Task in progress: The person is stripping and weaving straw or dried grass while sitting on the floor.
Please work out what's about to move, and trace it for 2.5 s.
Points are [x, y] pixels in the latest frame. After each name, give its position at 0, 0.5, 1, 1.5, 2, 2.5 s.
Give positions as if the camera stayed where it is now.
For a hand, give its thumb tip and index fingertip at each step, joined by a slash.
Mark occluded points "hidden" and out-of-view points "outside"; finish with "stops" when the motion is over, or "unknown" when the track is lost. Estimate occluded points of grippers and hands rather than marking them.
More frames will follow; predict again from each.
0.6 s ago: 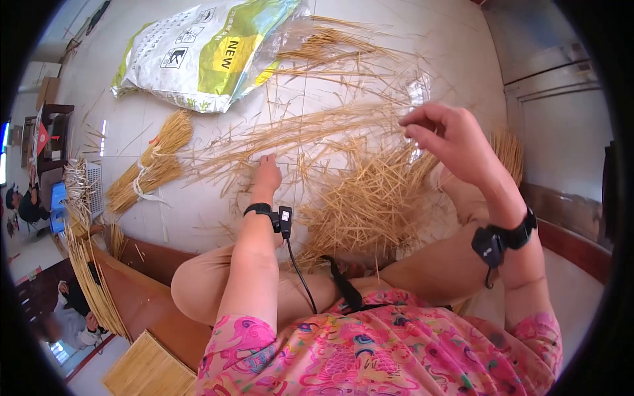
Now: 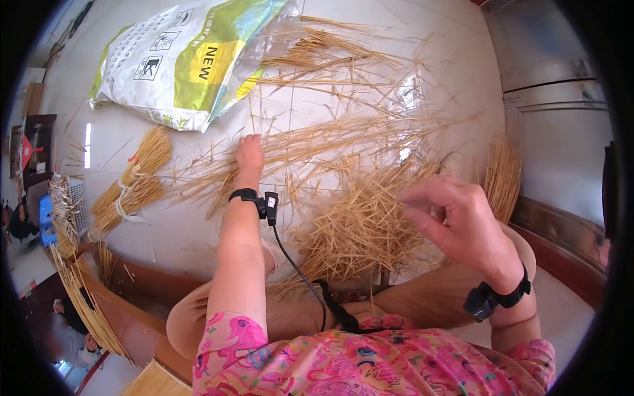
long straw stalk: hidden hidden hidden [419, 98] [438, 179] [431, 184]
left hand: [256, 144]/[258, 136] [261, 151]/[261, 147] [258, 155]/[259, 151] [210, 239]/[208, 231] [368, 238]/[366, 231] [373, 254]/[378, 247]
right hand: [414, 213]/[411, 200] [424, 217]/[425, 206] [468, 192]/[465, 182] [413, 244]/[409, 230] [409, 205]/[403, 207] [406, 221]/[401, 226]

